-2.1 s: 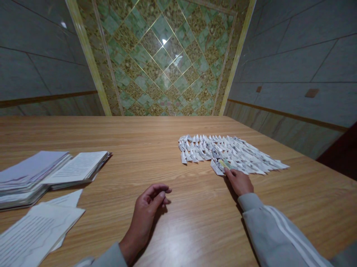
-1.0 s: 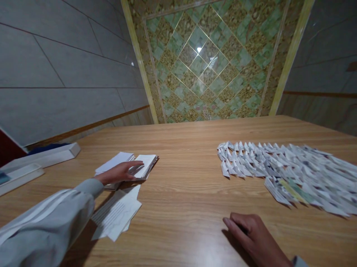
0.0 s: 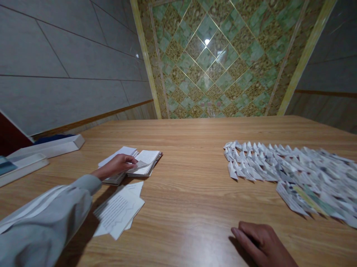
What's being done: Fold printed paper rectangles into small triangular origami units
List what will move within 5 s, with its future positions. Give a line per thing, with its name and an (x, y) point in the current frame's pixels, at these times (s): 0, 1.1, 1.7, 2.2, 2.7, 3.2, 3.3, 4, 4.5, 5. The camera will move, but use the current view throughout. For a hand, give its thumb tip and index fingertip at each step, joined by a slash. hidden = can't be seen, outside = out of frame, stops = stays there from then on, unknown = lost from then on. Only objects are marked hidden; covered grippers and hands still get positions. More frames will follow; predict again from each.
printed white paper sheet: (143, 162) (245, 236) (245, 227) (241, 226) (240, 226) (241, 224) (240, 224) (242, 226) (235, 231) (234, 235)
left hand: (139, 166)/(136, 167) outside/(257, 252) (219, 260)/(230, 223) outside/(241, 250) (220, 266)/(238, 245) outside/(239, 247) outside/(238, 246) (228, 247)/(234, 248) (228, 247)/(230, 254) (231, 252)/(229, 261)
right hand: (231, 230)/(251, 253) (253, 249)/(250, 255) (254, 231)/(271, 253) (254, 231)/(265, 240) (253, 231)/(265, 238) (245, 256)/(247, 256) (243, 263)/(247, 262) (257, 250)/(257, 252) (240, 250)/(236, 243) (240, 248)/(235, 250)

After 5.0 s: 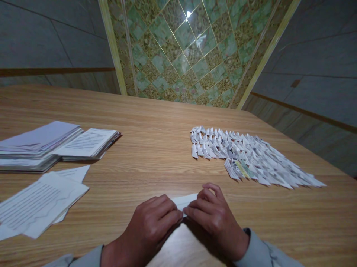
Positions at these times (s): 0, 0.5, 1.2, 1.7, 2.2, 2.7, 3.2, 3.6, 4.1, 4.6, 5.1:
printed white paper sheet: (184, 203) (180, 198) (182, 203) (184, 197) (186, 197) (186, 196) (186, 195) (186, 196) (187, 197) (187, 196) (184, 194)
left hand: (180, 217)/(178, 225) (175, 212)/(175, 219) (173, 212)/(180, 215) (174, 204)/(178, 191) (174, 202)/(181, 195) (175, 206)/(185, 196) (177, 247)/(195, 204) (181, 246)/(196, 210) (181, 249)/(196, 210) (179, 252)/(192, 208) (165, 221)/(175, 198)
right hand: (188, 212)/(185, 215) (203, 198)/(198, 192) (200, 210)/(194, 215) (191, 201)/(195, 208) (195, 201)/(193, 190) (196, 200)/(192, 187) (195, 198)/(190, 190) (198, 198)/(191, 182) (199, 196)/(195, 182) (199, 190)/(195, 181) (198, 189)/(195, 182)

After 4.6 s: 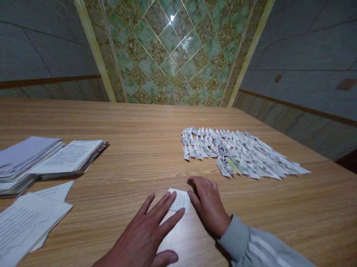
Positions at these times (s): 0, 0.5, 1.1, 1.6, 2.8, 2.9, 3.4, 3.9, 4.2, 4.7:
left hand: (174, 260)/(184, 212) (159, 229)/(168, 204) (173, 206)/(186, 189) (169, 209)/(173, 218) (171, 208)/(163, 210) (171, 208)/(163, 210) (175, 211)/(174, 212) (172, 211)/(174, 213) (173, 207)/(173, 212) (174, 212)/(175, 211)
right hand: (192, 192)/(188, 184) (191, 192)/(187, 185) (197, 191)/(186, 187) (196, 206)/(183, 206) (181, 211)/(184, 212) (181, 211)/(184, 211) (182, 211)/(184, 210) (180, 210)/(182, 209) (178, 210)/(179, 209) (175, 210)/(183, 212)

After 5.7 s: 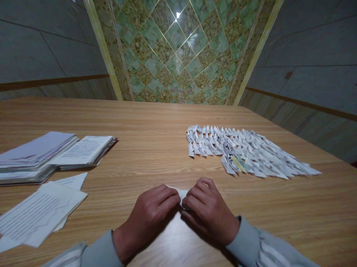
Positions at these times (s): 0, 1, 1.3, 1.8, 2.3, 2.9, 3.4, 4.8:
printed white paper sheet: (182, 196) (185, 205) (185, 205) (186, 204) (185, 205) (186, 203) (184, 201) (186, 205)
left hand: (178, 203)/(181, 203) (176, 263)/(188, 216) (177, 238)/(187, 217) (180, 238)/(191, 220) (180, 237)/(189, 221) (172, 227)/(190, 218) (181, 235)/(191, 219) (190, 265)/(196, 221)
right hand: (183, 207)/(187, 209) (192, 203)/(197, 204) (194, 200)/(197, 201) (191, 201)/(196, 201) (190, 203)/(195, 201) (199, 197)/(192, 176) (193, 201)/(189, 192) (195, 201)/(195, 194)

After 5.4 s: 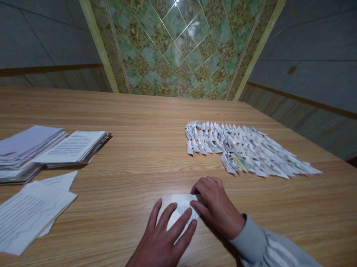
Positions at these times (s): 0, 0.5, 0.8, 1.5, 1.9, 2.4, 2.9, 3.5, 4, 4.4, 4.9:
left hand: (188, 266)/(193, 224) (185, 266)/(193, 224) (186, 263)/(193, 224) (192, 264)/(193, 226) (181, 205)/(187, 198) (185, 209)/(186, 208) (183, 212)/(189, 206) (162, 215)/(175, 209) (166, 209)/(170, 202) (166, 206)/(171, 203) (168, 202)/(170, 203)
right hand: (194, 202)/(193, 199) (197, 204)/(198, 197) (197, 204)/(198, 200) (195, 206)/(195, 202) (191, 205)/(194, 206) (193, 209)/(198, 214) (194, 216)/(188, 212) (204, 212)/(198, 209) (192, 213)/(184, 204) (177, 231)/(183, 201) (189, 219)/(192, 207)

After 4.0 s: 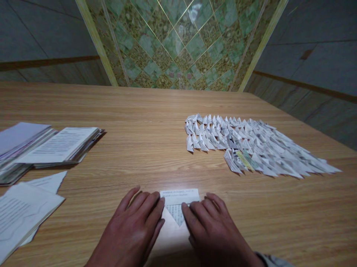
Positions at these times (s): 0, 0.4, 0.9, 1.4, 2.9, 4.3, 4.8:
printed white paper sheet: (179, 205) (178, 205) (180, 204) (178, 208) (181, 203) (179, 193) (179, 191)
left hand: (161, 214)/(167, 205) (161, 212)/(168, 206) (164, 206)/(166, 206) (165, 201)/(168, 195) (167, 208)/(172, 204) (168, 203)/(165, 206) (168, 196)/(165, 200)
right hand: (190, 219)/(182, 208) (174, 238)/(180, 205) (187, 223)/(191, 210) (190, 207)/(189, 204) (191, 198)/(191, 200) (188, 202)/(189, 204) (189, 197)/(191, 199)

